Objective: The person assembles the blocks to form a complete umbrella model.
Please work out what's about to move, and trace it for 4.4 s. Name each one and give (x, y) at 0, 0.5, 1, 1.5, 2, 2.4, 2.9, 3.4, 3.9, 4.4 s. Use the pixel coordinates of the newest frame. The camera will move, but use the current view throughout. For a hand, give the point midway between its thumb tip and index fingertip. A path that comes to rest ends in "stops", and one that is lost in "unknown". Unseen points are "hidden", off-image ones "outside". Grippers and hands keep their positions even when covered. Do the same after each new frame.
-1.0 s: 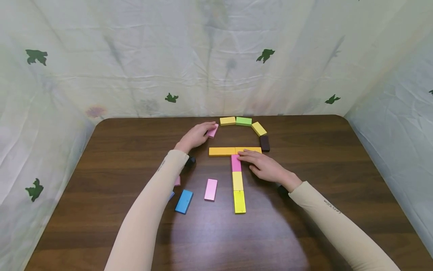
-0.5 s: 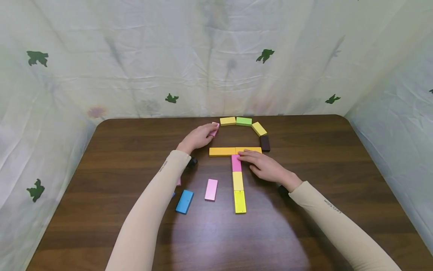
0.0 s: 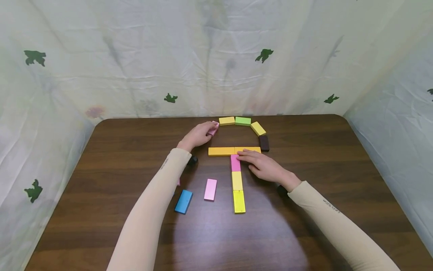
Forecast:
left hand: (209, 130) (207, 132) (209, 131) (206, 128) (202, 130) (196, 131) (179, 151) (166, 171) (169, 182) (174, 174)

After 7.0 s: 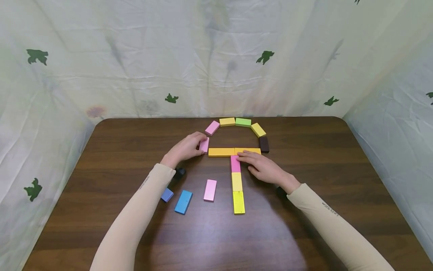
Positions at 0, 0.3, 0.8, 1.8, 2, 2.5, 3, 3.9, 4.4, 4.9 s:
left hand: (200, 145) (201, 143) (201, 142) (202, 141) (201, 141) (203, 152) (204, 159) (198, 154) (198, 155) (199, 159)

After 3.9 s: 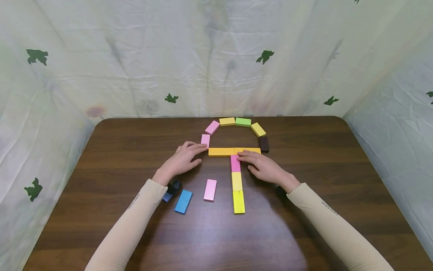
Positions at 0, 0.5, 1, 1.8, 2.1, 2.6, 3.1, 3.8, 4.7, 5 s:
pink rectangular block: (210, 190) (210, 190) (210, 190) (210, 190) (210, 191) (211, 193) (217, 208) (216, 215) (225, 222) (226, 227)
left hand: (198, 154) (198, 155) (199, 158) (201, 185) (204, 191) (206, 195) (211, 212) (211, 220) (219, 232) (221, 235)

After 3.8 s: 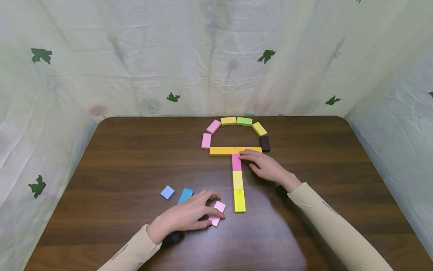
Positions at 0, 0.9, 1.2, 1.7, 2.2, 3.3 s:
pink rectangular block: (217, 213) (226, 220) (227, 225) (231, 226) stops
left hand: (212, 219) (220, 230) (221, 233) (226, 231) (230, 232) (228, 227)

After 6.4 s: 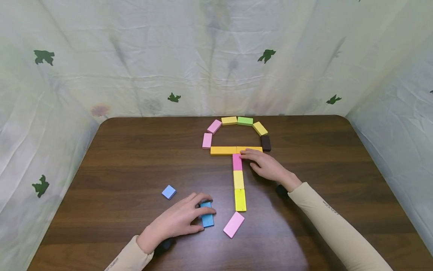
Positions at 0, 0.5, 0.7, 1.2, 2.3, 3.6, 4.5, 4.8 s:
blue rectangular block: (207, 215) (210, 222) (211, 226) (211, 227) (212, 228) stops
left hand: (204, 219) (209, 231) (210, 235) (212, 236) (213, 237) (212, 235) stops

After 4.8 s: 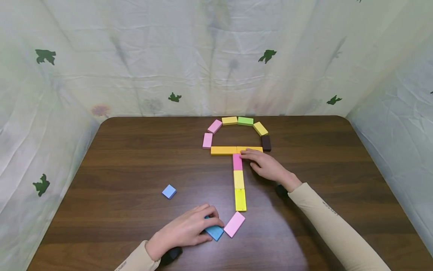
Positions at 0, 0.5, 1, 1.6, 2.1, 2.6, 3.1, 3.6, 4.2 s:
small blue square block: (169, 191) (169, 192) (170, 193) (178, 195) (195, 214) (196, 216) (199, 215) stops
left hand: (212, 233) (179, 198) (171, 196) (176, 197) (193, 217) (196, 221) stops

